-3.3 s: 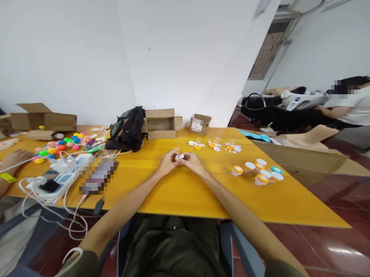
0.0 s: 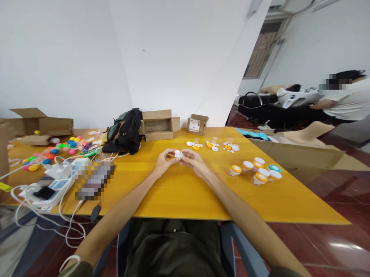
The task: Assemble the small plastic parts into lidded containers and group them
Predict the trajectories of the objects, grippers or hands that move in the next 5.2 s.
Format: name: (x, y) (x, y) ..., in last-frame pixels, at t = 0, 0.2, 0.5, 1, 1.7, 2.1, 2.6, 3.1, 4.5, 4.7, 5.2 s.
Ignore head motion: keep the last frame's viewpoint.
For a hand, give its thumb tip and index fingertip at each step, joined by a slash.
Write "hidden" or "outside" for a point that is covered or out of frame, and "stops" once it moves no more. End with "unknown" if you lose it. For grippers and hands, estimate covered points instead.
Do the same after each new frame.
left hand: (180, 159)/(178, 154) (180, 159)/(179, 153) (181, 160)/(180, 155) (179, 158)/(179, 159) (178, 160)/(181, 162) (180, 161)/(182, 164) (182, 161)/(184, 159) (181, 160)/(181, 157) stops
right hand: (180, 158)/(180, 154) (180, 158)/(180, 155) (180, 158)/(180, 156) (180, 159)/(179, 155) (180, 162)/(179, 157) (181, 164)/(180, 158) (183, 160)/(181, 155) (183, 160)/(181, 155) (181, 154)/(182, 168) (182, 153)/(181, 166) (179, 158)/(179, 165)

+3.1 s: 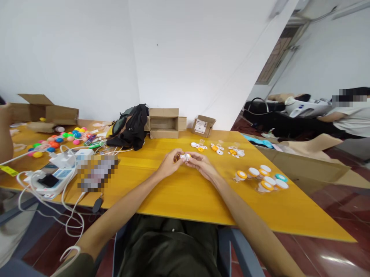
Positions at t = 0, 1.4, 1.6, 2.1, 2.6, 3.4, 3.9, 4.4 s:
white and orange lid assembly: (185, 158) (183, 160) (182, 159) (181, 160) (183, 160) (181, 159) (183, 160) (169, 150)
left hand: (185, 159)/(185, 157) (185, 165)/(186, 160) (184, 163)/(185, 158) (184, 164)/(184, 158) (183, 164)/(186, 160) (185, 163)/(183, 157) (187, 165)/(185, 158) (173, 154)/(172, 149)
right hand: (188, 160)/(185, 154) (187, 154)/(185, 167) (187, 153)/(184, 166) (183, 158)/(183, 164) (185, 154)/(184, 168) (183, 158)/(182, 161) (186, 153)/(183, 168) (182, 156)/(181, 152)

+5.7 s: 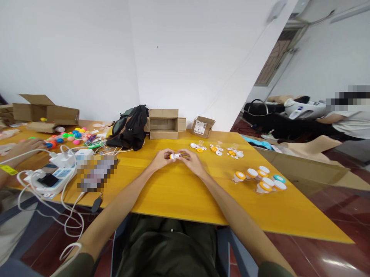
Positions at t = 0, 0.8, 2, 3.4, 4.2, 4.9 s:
right hand: (177, 159)/(176, 154) (178, 159)/(177, 156) (179, 156)/(181, 163) (178, 160)/(179, 156) (181, 158)/(179, 160) (179, 156)/(179, 159)

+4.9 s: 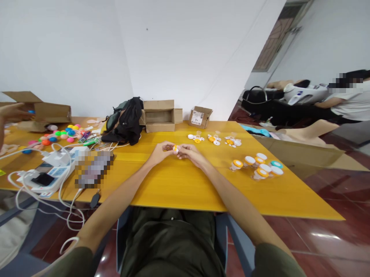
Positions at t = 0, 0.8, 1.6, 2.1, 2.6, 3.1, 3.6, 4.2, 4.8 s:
white and orange lid assembly: (176, 149) (176, 146) (172, 145) (173, 149) (173, 150) (174, 152) (176, 153) (174, 149) (202, 160)
small clear plastic cup: (179, 154) (178, 151) (173, 150) hidden hidden hidden hidden (170, 150) (197, 163)
left hand: (177, 153)/(176, 148) (178, 153)/(177, 143) (175, 147)/(172, 143) (178, 152)/(175, 147) (176, 153)/(175, 146) (176, 155)/(177, 147) (175, 156)/(179, 145) (177, 153)/(174, 140) (179, 158)/(177, 141)
right hand: (176, 148)/(176, 152) (177, 142)/(175, 148) (178, 140)/(176, 148) (172, 149)/(174, 148) (173, 151)/(171, 150) (173, 149)/(177, 157) (174, 145)/(179, 159) (172, 144)/(174, 154) (200, 163)/(200, 161)

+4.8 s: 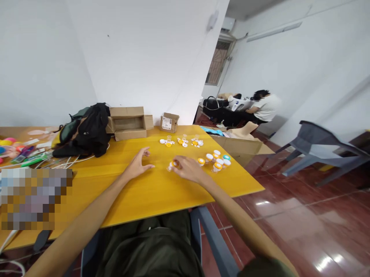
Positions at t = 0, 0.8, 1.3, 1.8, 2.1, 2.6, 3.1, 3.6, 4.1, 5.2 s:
white and orange lid assembly: (174, 164) (201, 168) (202, 169) stops
small clear plastic cup: (170, 168) (199, 173) stops
bunch of white, orange and clear plastic parts: (167, 142) (167, 142) (167, 142) (165, 142) (165, 142) (159, 147) (145, 155) (145, 155) (149, 157) (149, 157)
left hand: (153, 165)/(150, 149) (153, 165)/(152, 153) (152, 163)/(152, 154) (147, 157)/(146, 152) (147, 156)/(146, 152) (146, 155)/(145, 152) (144, 154)/(144, 151) (141, 152)/(143, 151) (143, 159)/(147, 154) (144, 159)/(146, 159)
right hand: (172, 167)/(173, 165) (200, 172)/(203, 167) (189, 167)/(193, 163) (159, 142)/(161, 137) (159, 143)/(161, 142) (154, 148)/(156, 147) (141, 158)/(140, 156) (139, 160)/(139, 154) (153, 157)/(153, 154) (169, 132)/(170, 140)

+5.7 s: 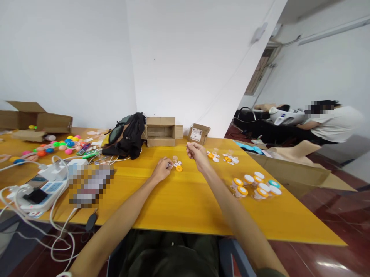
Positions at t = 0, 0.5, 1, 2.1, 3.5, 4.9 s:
left hand: (170, 167)/(173, 167) (168, 167)/(173, 165) (166, 167)/(172, 163) (166, 166)/(173, 163) (171, 167)/(174, 167) (180, 172)/(186, 172)
right hand: (185, 143)/(187, 149) (182, 167)/(181, 167) (176, 170)/(178, 168) (177, 172)/(168, 169) (182, 168)/(180, 166) (184, 163)/(182, 166)

